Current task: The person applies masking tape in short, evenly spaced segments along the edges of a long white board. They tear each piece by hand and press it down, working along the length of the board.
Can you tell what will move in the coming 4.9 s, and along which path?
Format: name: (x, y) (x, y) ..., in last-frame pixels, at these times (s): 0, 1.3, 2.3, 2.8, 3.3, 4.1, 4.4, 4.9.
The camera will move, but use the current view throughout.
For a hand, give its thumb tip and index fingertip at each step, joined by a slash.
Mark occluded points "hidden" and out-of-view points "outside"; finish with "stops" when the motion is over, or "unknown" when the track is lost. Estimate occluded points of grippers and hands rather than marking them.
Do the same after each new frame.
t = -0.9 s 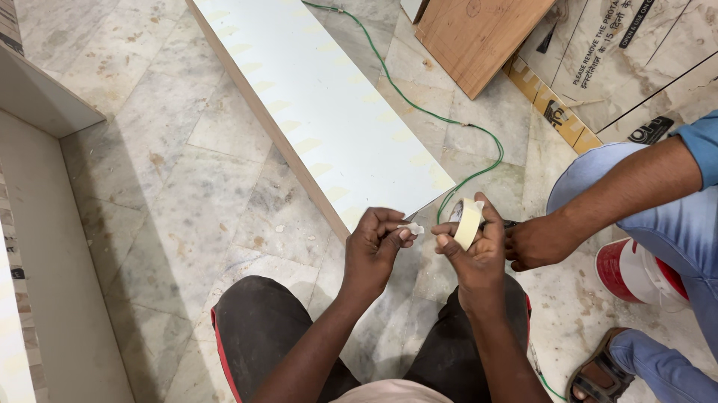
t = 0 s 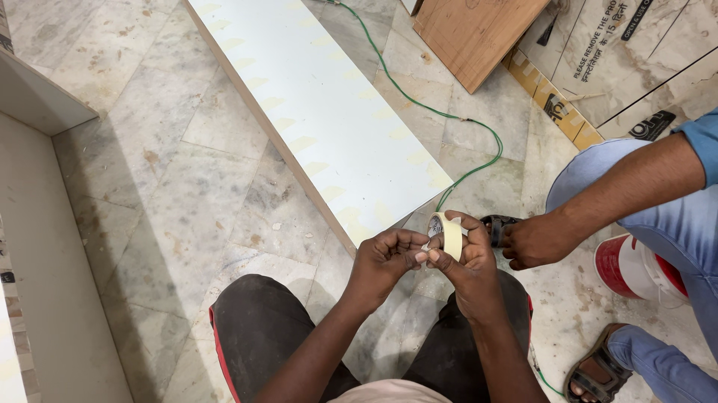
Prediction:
roll of cream masking tape: (447, 237) (448, 257) (424, 248) (421, 235) (419, 235) (415, 237) (412, 241) (410, 246)
small scrap of masking tape: (426, 247) hidden (362, 151) stops
left hand: (422, 253)/(425, 242) (380, 207)/(369, 228) (422, 232)/(412, 233) (405, 187)/(398, 190) (405, 185)/(397, 186) (404, 191)/(394, 174) (397, 182)/(379, 143) (409, 211)/(393, 183)
right hand: (433, 252)/(447, 216) (463, 244)/(449, 226) (421, 251)/(434, 209) (421, 219)/(424, 205) (420, 217)/(419, 206) (417, 219)/(413, 213) (412, 222)/(407, 222) (408, 216)/(401, 227)

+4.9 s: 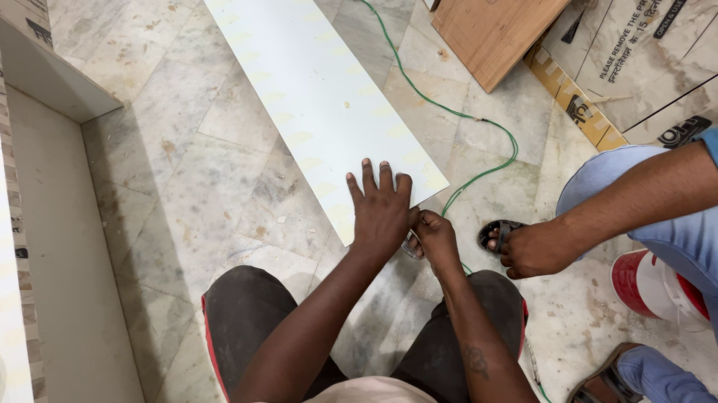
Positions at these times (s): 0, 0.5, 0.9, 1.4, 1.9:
roll of cream masking tape: (413, 244) (411, 241) (401, 252) (423, 212) (450, 212)
left hand: (413, 209)/(397, 181) (401, 215)/(396, 176) (401, 194)/(397, 170) (411, 202)/(391, 170) (361, 189)/(346, 168)
right hand: (412, 214)/(406, 225) (410, 211)/(400, 213) (402, 220)/(386, 216) (405, 207)/(428, 203) (468, 193)/(457, 194)

